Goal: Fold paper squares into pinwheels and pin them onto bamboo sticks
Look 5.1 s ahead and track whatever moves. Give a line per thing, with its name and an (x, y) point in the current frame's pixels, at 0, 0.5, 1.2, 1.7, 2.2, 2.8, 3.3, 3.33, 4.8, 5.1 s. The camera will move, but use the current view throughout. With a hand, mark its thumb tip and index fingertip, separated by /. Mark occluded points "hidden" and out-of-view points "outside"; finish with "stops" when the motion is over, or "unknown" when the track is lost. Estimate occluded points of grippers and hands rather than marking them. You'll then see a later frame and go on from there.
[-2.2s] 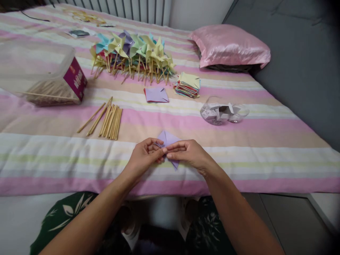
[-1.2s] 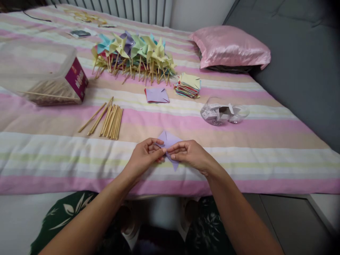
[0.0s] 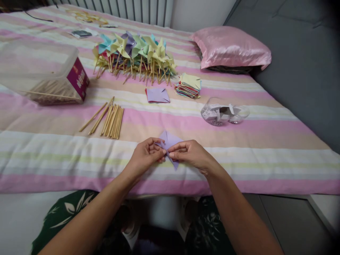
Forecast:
purple paper pinwheel sheet: (170, 147) (170, 147) (170, 146) (171, 147) (171, 147) (171, 147) (171, 147) (171, 147) (167, 143) (162, 149)
left hand: (170, 151)/(165, 143) (170, 151)/(164, 143) (171, 152)/(165, 143) (172, 151)/(165, 144) (171, 151)/(165, 144) (172, 151)/(165, 144) (173, 150)/(166, 144) (173, 150)/(166, 144) (164, 146)/(152, 131) (163, 145)/(156, 140)
right hand: (168, 155)/(167, 153) (170, 151)/(169, 153) (174, 173)/(171, 161) (177, 173)/(175, 161) (176, 170)/(175, 161) (175, 170)/(175, 162) (175, 169)/(175, 161) (175, 169)/(175, 161) (178, 143)/(175, 140) (172, 147)/(168, 145)

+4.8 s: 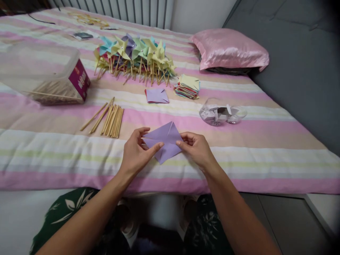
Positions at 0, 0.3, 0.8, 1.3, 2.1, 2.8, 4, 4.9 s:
purple paper pinwheel sheet: (165, 142) (160, 148) (158, 151) (159, 151) (160, 151) (162, 152) (154, 143) (159, 148)
left hand: (162, 145)/(151, 130) (161, 144)/(155, 139) (159, 145)/(159, 145) (156, 146)/(160, 145) (155, 147)/(161, 147) (156, 152)/(151, 158) (153, 140)/(154, 139) (158, 143)/(159, 147)
right hand: (176, 142)/(173, 139) (169, 146)/(166, 143) (170, 143)/(170, 135) (171, 143)/(172, 144) (170, 146)/(168, 147) (175, 145)/(170, 147) (177, 142)/(174, 141) (169, 158)/(167, 156)

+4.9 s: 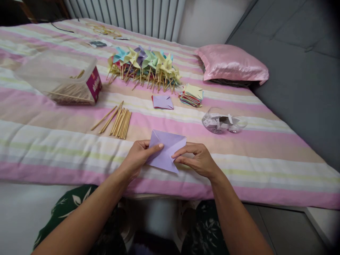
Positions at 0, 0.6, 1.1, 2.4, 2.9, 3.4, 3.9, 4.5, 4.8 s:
purple paper pinwheel sheet: (166, 149) (166, 151) (168, 152) (165, 147) (170, 151) (170, 159) (169, 158) (157, 144) (160, 148)
left hand: (165, 145)/(165, 149) (166, 148)/(165, 154) (169, 152)/(167, 156) (166, 148)/(166, 145) (169, 152)/(170, 149) (170, 159)/(166, 159) (170, 159)/(167, 160) (157, 142)/(156, 140) (160, 146)/(160, 143)
right hand: (175, 160)/(173, 158) (172, 155)/(175, 159) (172, 155)/(176, 160) (169, 150)/(171, 145) (173, 150)/(173, 150) (172, 155)/(169, 153) (170, 155)/(169, 155) (177, 155)/(172, 147) (170, 160)/(165, 158)

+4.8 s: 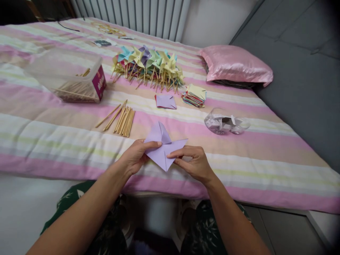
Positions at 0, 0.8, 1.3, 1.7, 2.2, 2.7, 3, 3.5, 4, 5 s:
purple paper pinwheel sheet: (164, 146) (167, 145) (168, 146) (166, 145) (169, 146) (172, 152) stops
left hand: (163, 144)/(163, 142) (168, 146)/(166, 144) (171, 147)/(169, 147) (168, 145)/(165, 145) (171, 147)/(169, 146) (173, 149)/(174, 149) (173, 152)/(173, 151) (171, 150)/(170, 149) stops
right hand: (173, 159)/(168, 156) (172, 149)/(173, 151) (173, 148)/(174, 153) (171, 149)/(176, 148) (172, 147)/(172, 147) (175, 150)/(181, 155) (173, 152)/(176, 156) (173, 150)/(175, 152) (178, 146)/(182, 152) (194, 136)/(191, 134)

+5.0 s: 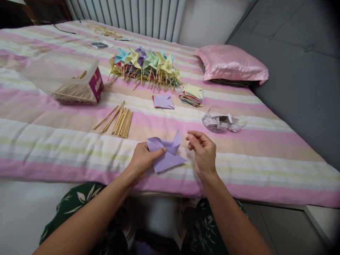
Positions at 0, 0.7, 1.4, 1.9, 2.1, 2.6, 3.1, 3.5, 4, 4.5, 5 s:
purple paper pinwheel sheet: (167, 152) (159, 143) (163, 142) (165, 142) (165, 142) (163, 143) (167, 146) (169, 151) (168, 157) (154, 141) (155, 143)
left hand: (167, 150)/(166, 148) (159, 140)/(157, 139) (163, 142)/(161, 141) (165, 144)/(164, 146) (165, 144)/(164, 146) (163, 143)/(161, 142) (168, 147)/(166, 145) (166, 147)/(167, 150) (168, 159)/(165, 161) (155, 140)/(151, 143) (157, 141)/(153, 144)
right hand: (190, 136)/(188, 134) (162, 160)/(159, 154) (169, 147)/(168, 148) (169, 147)/(168, 148) (168, 147)/(168, 148) (168, 148)/(178, 139) (171, 146)/(179, 134) (173, 149)/(177, 136) (169, 158)/(171, 139) (176, 150)/(178, 139) (158, 160)/(153, 155)

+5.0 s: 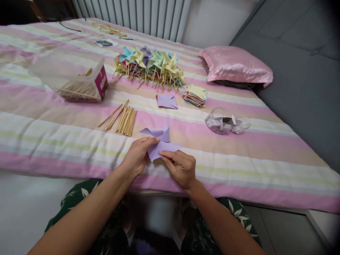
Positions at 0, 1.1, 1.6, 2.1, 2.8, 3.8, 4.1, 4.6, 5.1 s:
purple paper pinwheel sheet: (160, 142) (168, 140) (168, 140) (169, 141) (166, 139) stops
left hand: (161, 140)/(157, 142) (168, 143)/(165, 149) (167, 143)/(163, 150) (169, 143)/(164, 149) (166, 141)/(159, 149) (164, 139)/(160, 144) stops
right hand: (162, 158)/(157, 153) (169, 147)/(169, 151) (170, 146)/(170, 151) (173, 146)/(173, 148) (173, 145)/(173, 148) (216, 129)/(216, 126) (212, 131)/(213, 131) (215, 129)/(214, 129) (220, 122)/(216, 120)

